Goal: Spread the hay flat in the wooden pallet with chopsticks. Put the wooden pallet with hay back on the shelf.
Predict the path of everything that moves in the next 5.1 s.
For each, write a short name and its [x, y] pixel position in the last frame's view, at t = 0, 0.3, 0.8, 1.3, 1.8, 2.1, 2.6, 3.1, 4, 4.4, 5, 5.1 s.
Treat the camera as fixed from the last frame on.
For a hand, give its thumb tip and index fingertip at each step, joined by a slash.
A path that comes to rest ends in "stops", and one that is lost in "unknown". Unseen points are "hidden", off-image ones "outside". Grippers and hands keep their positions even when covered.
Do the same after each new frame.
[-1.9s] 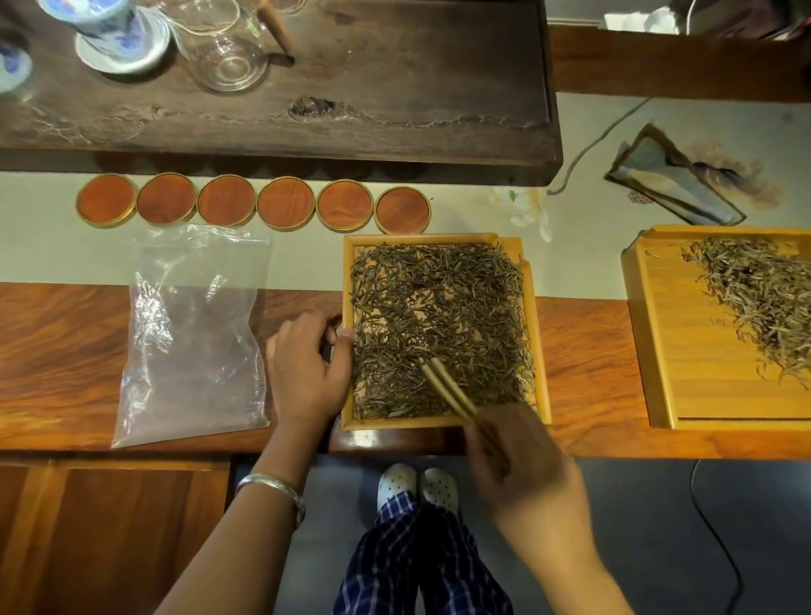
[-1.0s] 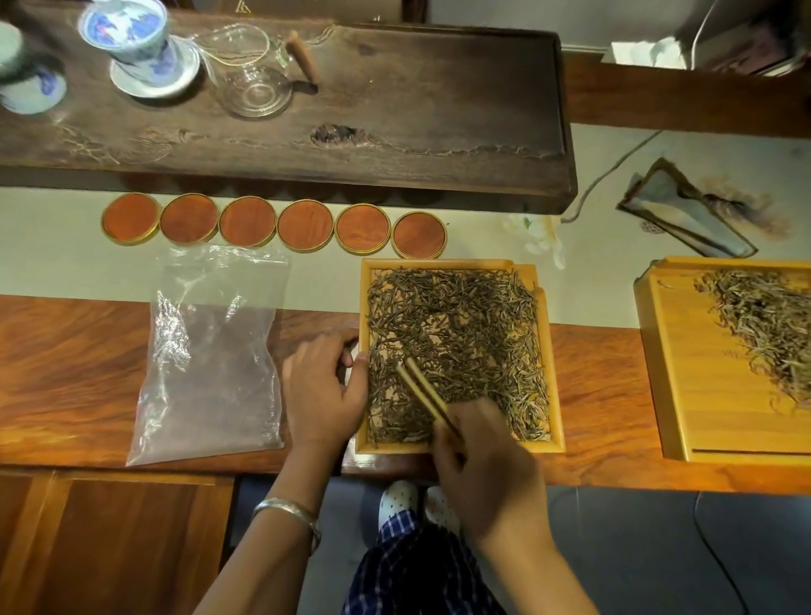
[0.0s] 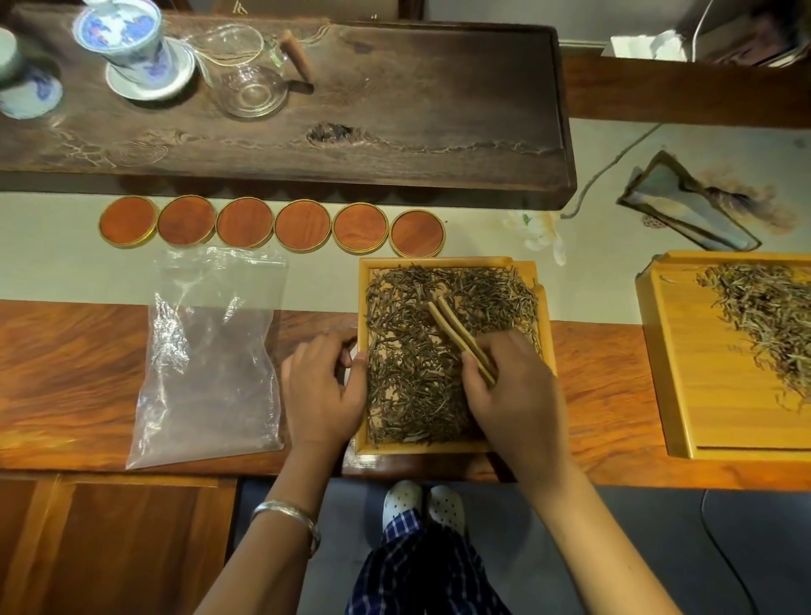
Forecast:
small square wooden tray of dried leaves: [454, 354] [454, 354] [454, 354] [454, 354] [454, 354] [454, 354] [454, 354] [454, 354] [454, 354] [454, 355] [446, 375] [434, 384]
bamboo chopstick-like tongs: [463, 340] [502, 309] [509, 319] [547, 348] [532, 378] [514, 389] [558, 347] [505, 175] stops
left hand: [358, 353]/[354, 360] [360, 353]/[354, 360] [360, 352]/[356, 355] [357, 353]/[349, 366] [360, 353]/[354, 358] [357, 353]/[350, 365] [358, 351]/[348, 368] [360, 351]/[356, 360] [360, 352]/[361, 350] [361, 351]/[355, 338] [334, 372]/[349, 347] [308, 381]/[322, 354]
right hand: [469, 353]/[475, 352] [504, 317]/[512, 322] [511, 332]/[519, 333] [550, 362]/[558, 362] [532, 395]/[539, 388] [513, 404]/[519, 400] [561, 367]/[571, 365] [502, 175]/[512, 181] [599, 247]/[593, 246] [557, 375]/[544, 372] [567, 375]/[531, 382] [568, 373]/[535, 373]

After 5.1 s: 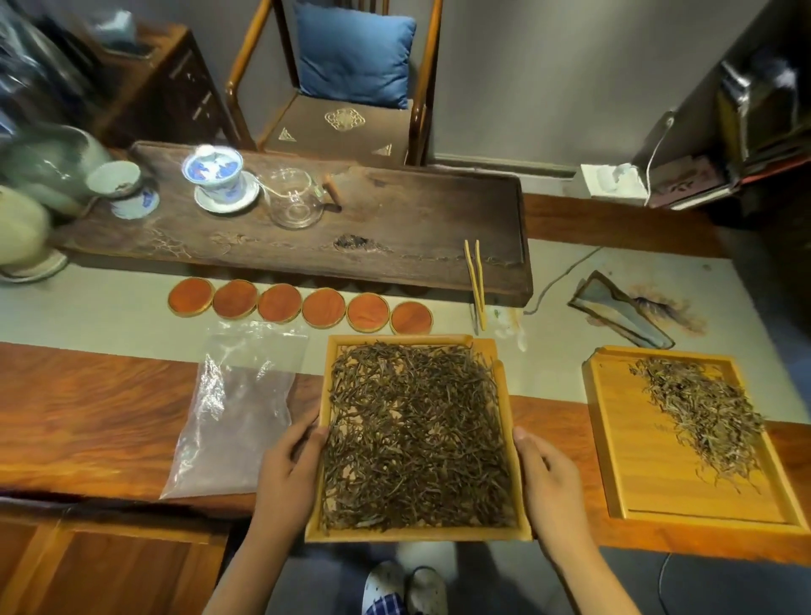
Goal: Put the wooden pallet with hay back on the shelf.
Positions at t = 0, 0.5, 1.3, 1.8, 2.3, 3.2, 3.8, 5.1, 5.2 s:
small square wooden tray of dried leaves: [416, 435] [145, 402] hidden hidden hidden hidden hidden hidden hidden
left hand: [320, 428]/[333, 407] outside unknown
right hand: [515, 432]/[492, 431] [334, 298]/[305, 336] unknown

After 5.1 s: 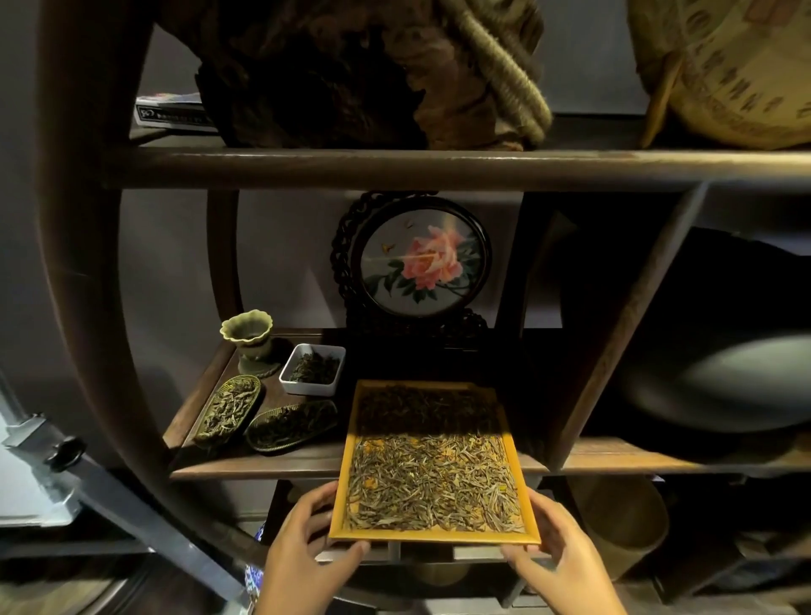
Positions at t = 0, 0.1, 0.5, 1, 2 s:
small square wooden tray of dried leaves: [431, 457] [430, 448] [429, 418] [426, 407] [425, 419]
left hand: [368, 557]/[345, 490] [369, 543]/[345, 486] [373, 495]/[348, 468] [371, 472]/[347, 470] [344, 522]/[325, 510]
right hand: [501, 564]/[510, 495] [498, 545]/[511, 487] [494, 495]/[508, 462] [486, 480]/[504, 455] [502, 514]/[523, 478]

